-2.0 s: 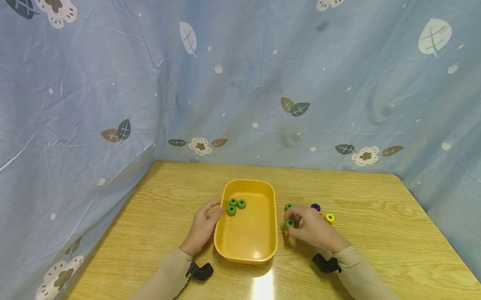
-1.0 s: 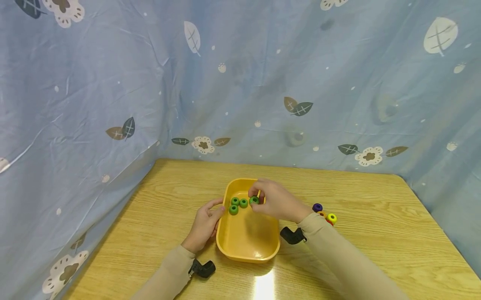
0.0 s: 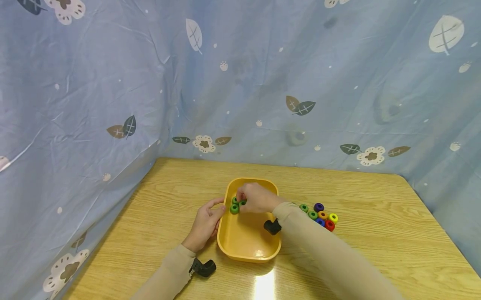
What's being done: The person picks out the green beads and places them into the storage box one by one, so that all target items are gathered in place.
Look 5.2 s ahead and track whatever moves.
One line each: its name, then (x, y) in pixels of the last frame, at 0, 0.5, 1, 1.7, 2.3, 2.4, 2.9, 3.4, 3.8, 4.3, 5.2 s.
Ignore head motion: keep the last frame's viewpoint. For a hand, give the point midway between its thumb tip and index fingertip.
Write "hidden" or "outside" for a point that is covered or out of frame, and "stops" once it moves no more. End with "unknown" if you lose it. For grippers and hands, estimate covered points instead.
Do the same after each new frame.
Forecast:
right hand: (240, 208) (240, 212) (240, 211) (243, 205) (254, 198) (257, 198) (276, 199) (294, 204) (305, 211) (308, 216) (308, 220)

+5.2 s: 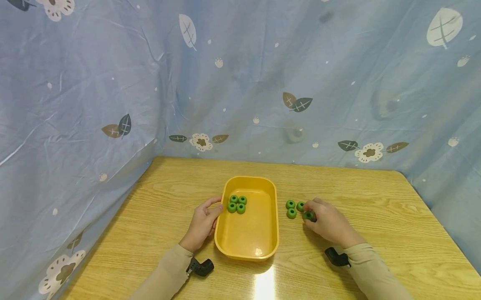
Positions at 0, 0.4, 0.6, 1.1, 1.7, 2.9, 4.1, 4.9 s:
green ring bead: (308, 216) (306, 219) (305, 219) (302, 217) (293, 215) (240, 208) (231, 212) (230, 213)
right hand: (306, 218) (303, 222) (302, 222) (300, 220) (290, 218) (237, 211) (228, 217) (228, 215)

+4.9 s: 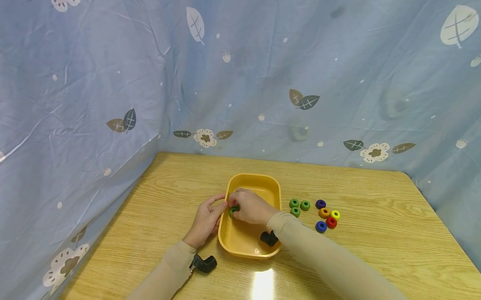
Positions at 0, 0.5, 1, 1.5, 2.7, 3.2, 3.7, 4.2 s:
right hand: (232, 213) (239, 203) (259, 200) (285, 197) (294, 214) (293, 216) (293, 217) (293, 222)

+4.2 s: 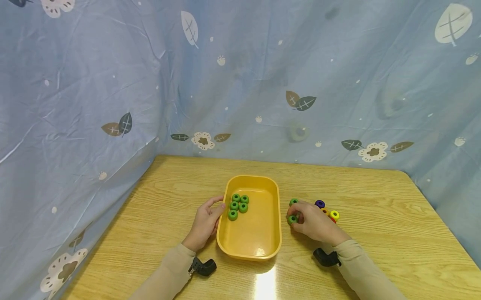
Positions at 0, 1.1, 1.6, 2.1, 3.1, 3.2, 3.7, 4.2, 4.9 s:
green ring bead: (292, 220) (273, 197) (252, 201) (244, 205) (242, 213) stops
right hand: (292, 223) (272, 201) (250, 205) (242, 209) (241, 216) (241, 215) (242, 209) (254, 201) (292, 195)

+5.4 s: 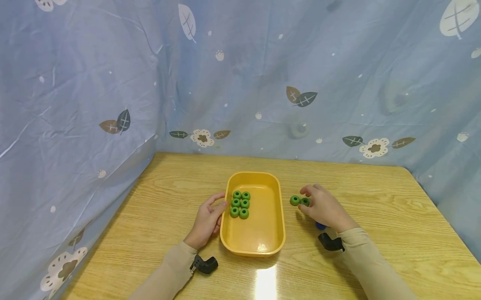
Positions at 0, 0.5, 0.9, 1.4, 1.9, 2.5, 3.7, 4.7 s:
green ring bead: (305, 202) (305, 202) (304, 205) (302, 202) (297, 199) (277, 208) (236, 216) (233, 221)
right hand: (302, 201) (301, 203) (303, 207) (301, 205) (295, 203) (275, 211) (235, 221) (233, 222)

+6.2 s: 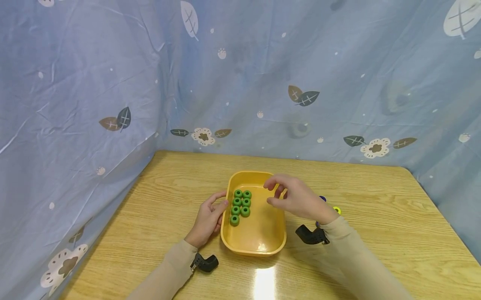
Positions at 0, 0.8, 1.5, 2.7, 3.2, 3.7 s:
right hand: (268, 197) (292, 190) (293, 197) (290, 206) (292, 200) (292, 195)

